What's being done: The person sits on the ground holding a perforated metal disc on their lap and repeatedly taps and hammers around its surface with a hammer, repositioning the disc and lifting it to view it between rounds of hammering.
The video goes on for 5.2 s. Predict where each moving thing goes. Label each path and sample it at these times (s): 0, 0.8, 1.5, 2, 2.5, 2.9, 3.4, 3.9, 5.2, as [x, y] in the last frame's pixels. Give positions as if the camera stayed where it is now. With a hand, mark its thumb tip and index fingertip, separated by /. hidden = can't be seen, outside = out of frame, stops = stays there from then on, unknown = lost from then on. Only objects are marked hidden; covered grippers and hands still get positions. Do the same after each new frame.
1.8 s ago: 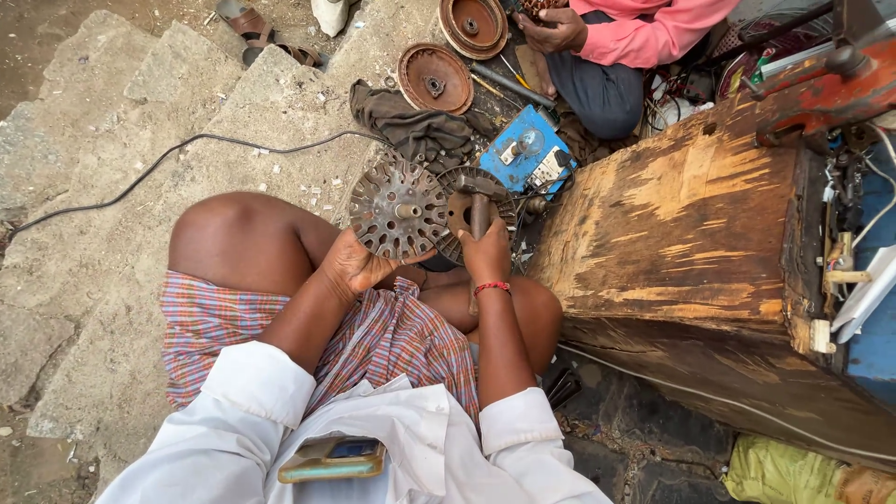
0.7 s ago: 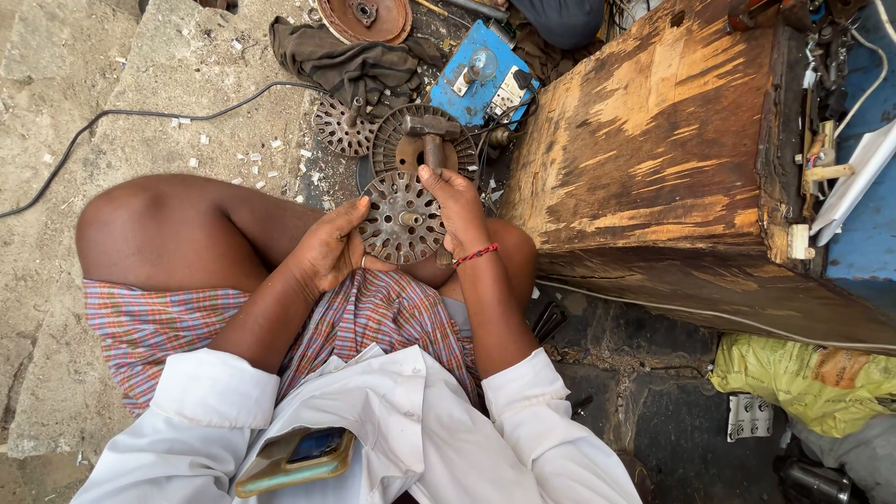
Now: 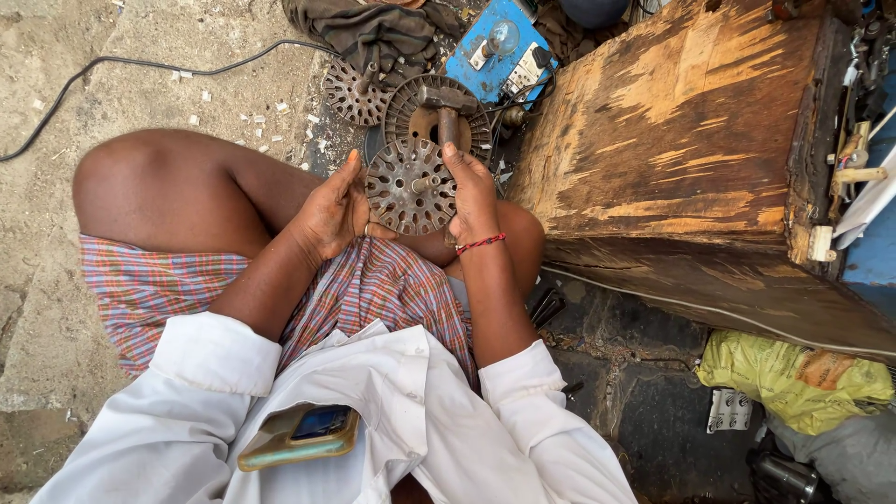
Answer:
perforated metal disc with shaft: [412, 186] [416, 177] [422, 176] [370, 145] [405, 124] [408, 129] [416, 128] [410, 132] [425, 138]
hammer: [449, 132] [449, 132] [449, 132] [443, 151] [509, 126] [509, 141] [532, 128] [480, 139] [504, 116]
left hand: [349, 154]/[384, 162] [362, 162]/[388, 177] [376, 170]/[383, 173] [323, 141]/[328, 146] [374, 106]/[378, 118] [383, 114]/[380, 120] [426, 150]/[411, 99] [416, 131]/[407, 119] [425, 138]/[420, 102]
right hand: [451, 148]/[440, 153] [462, 145]/[449, 152] [469, 148]/[454, 151] [432, 168]/[461, 154] [484, 144]/[490, 132] [482, 155]/[488, 140] [506, 158]/[511, 130] [478, 180]/[484, 163] [488, 142]/[502, 134]

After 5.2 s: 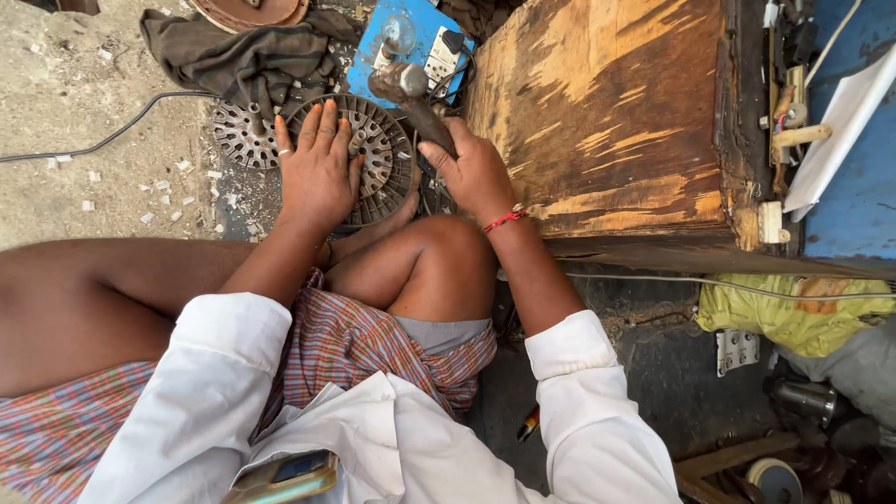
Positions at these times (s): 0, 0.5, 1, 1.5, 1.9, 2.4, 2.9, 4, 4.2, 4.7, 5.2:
hammer: [424, 119] [410, 122] [390, 120] [387, 111] [370, 113] [380, 110] [401, 135] [415, 137] stops
left hand: [356, 154]/[341, 117] [354, 154]/[341, 116] [348, 153]/[335, 125] [344, 152]/[327, 126] [340, 153]/[323, 128] [339, 147]/[323, 122] [343, 147]/[328, 128] [352, 149]/[339, 127] [352, 147]/[340, 130] [354, 152]/[343, 123] [359, 149]/[347, 125]
right hand: [419, 147]/[434, 133] [413, 152]/[431, 145] [392, 148]/[412, 142] [386, 138]/[407, 132] [375, 145]/[400, 139] [384, 142]/[406, 138] [399, 166]/[426, 167] [414, 170]/[439, 170] stops

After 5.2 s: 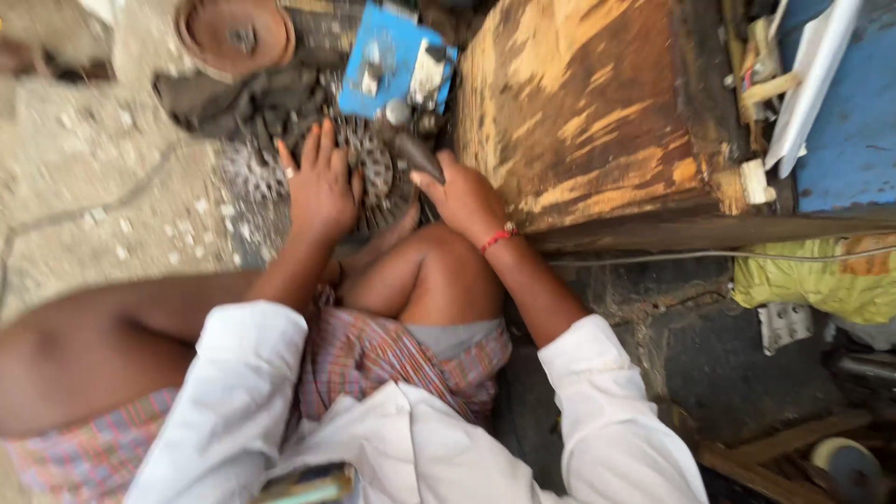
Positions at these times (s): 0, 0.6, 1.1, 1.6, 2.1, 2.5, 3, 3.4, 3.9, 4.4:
perforated metal disc with shaft: [357, 164] [356, 168] [356, 171] [358, 177] [357, 182] [366, 173] [353, 180] [348, 177] [364, 171] [364, 172]
hammer: [412, 147] [409, 152] [406, 155] [406, 171] [436, 169] [445, 167] [432, 171] [428, 172] [428, 160] [428, 155]
left hand: [361, 168]/[347, 147] [356, 168]/[343, 151] [355, 173]/[342, 158] [357, 185]/[345, 165] [331, 211]/[294, 179] [388, 189]/[359, 183] [360, 183]/[343, 170] [350, 192]/[332, 160] [366, 180]/[355, 156] [364, 178]/[354, 156]
right hand: [415, 176]/[440, 175] [413, 184]/[441, 183] [412, 184]/[439, 185] [413, 195]/[442, 193] [441, 171]/[424, 187] [456, 166]/[429, 183] [443, 170]/[416, 186] [423, 177]/[414, 190] [425, 190]/[450, 190] [426, 184]/[452, 182]

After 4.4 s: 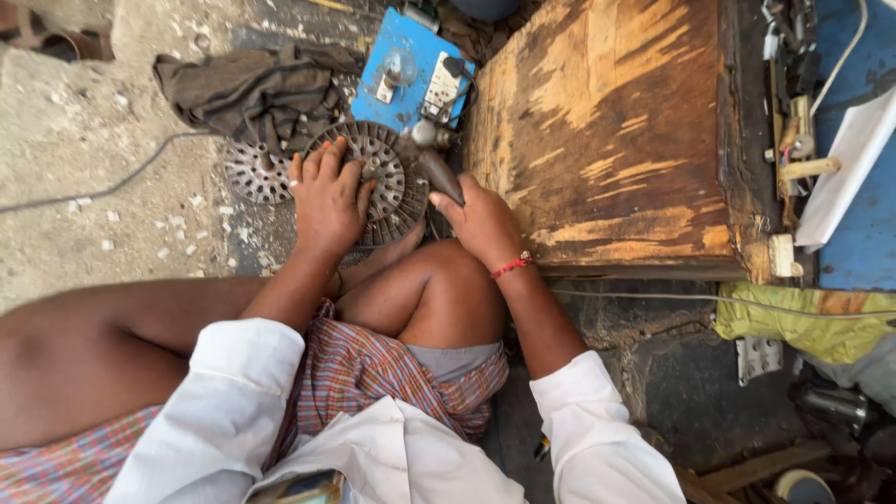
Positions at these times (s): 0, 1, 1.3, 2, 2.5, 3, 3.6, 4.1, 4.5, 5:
perforated metal disc with shaft: [368, 178] [368, 173] [363, 173] [344, 177] [348, 175] [362, 174] [374, 175] stops
hammer: [435, 168] [439, 169] [462, 179] [438, 180] [441, 175] [427, 169] [434, 169] [433, 170] [438, 161] [411, 139]
left hand: [368, 184]/[359, 161] [370, 181]/[359, 156] [370, 181]/[351, 161] [347, 177]/[336, 166] [346, 200]/[317, 166] [366, 174]/[352, 161] [378, 170]/[364, 161] stops
right hand: [431, 198]/[457, 196] [437, 199]/[451, 203] [462, 180]/[446, 193] [447, 173]/[421, 185] [440, 173]/[426, 188] [425, 202]/[447, 205] [432, 202]/[459, 204] [432, 201]/[453, 202] [433, 186]/[454, 186] [411, 175]/[436, 174]

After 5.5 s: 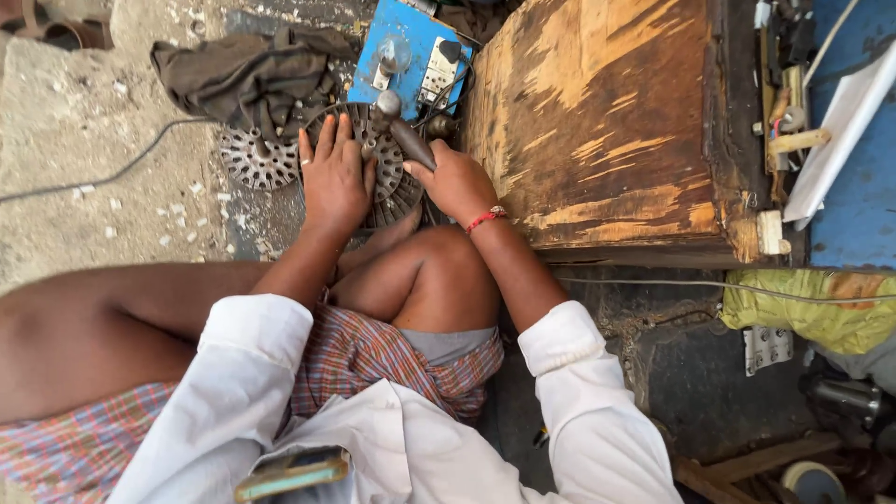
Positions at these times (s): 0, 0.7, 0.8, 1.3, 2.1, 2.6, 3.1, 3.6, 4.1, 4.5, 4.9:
perforated metal disc with shaft: [368, 160] [367, 163] [365, 164] [365, 166] [363, 163] [364, 162] [352, 162] [348, 160] [357, 160] stops
hammer: [406, 136] [410, 125] [404, 134] [403, 134] [403, 132] [398, 138] [443, 120] [422, 141] [418, 156] stops
left hand: [370, 157]/[356, 150] [369, 159]/[354, 148] [368, 161]/[352, 144] [369, 164]/[353, 150] [367, 161]/[352, 146] [366, 159]/[350, 141] [362, 161]/[352, 115] [351, 175]/[321, 134] [360, 165]/[347, 150] stops
right hand: [409, 160]/[436, 158] [404, 158]/[432, 158] [404, 163]/[433, 162] [403, 163]/[432, 159] [401, 164]/[430, 159] [402, 163]/[430, 159] [432, 147]/[438, 154] [417, 169]/[441, 176] [418, 185]/[448, 191] [425, 194]/[454, 194] [421, 189]/[449, 187]

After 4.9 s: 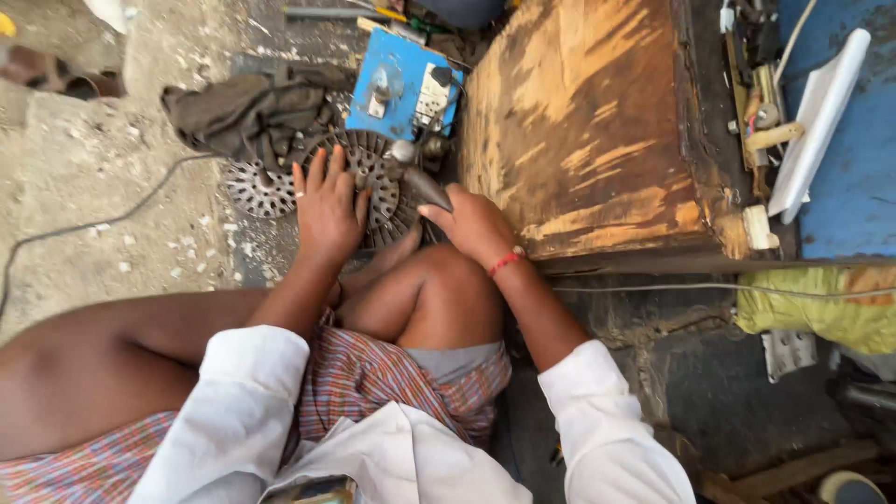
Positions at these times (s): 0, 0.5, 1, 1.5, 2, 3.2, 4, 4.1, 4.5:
hammer: [420, 182] [423, 180] [422, 184] [454, 207] [447, 209] [432, 179] [404, 158] [408, 142] [414, 142]
left hand: [366, 189]/[353, 175] [367, 189]/[354, 174] [368, 188]/[356, 175] [363, 189]/[346, 173] [341, 189]/[339, 173] [364, 178]/[351, 167] [371, 178]/[350, 142] stops
right hand: [421, 209]/[448, 206] [425, 207]/[451, 208] [424, 214]/[452, 212] [450, 211]/[446, 227] [444, 212]/[438, 228] [423, 195]/[433, 206] [408, 177]/[434, 179] stops

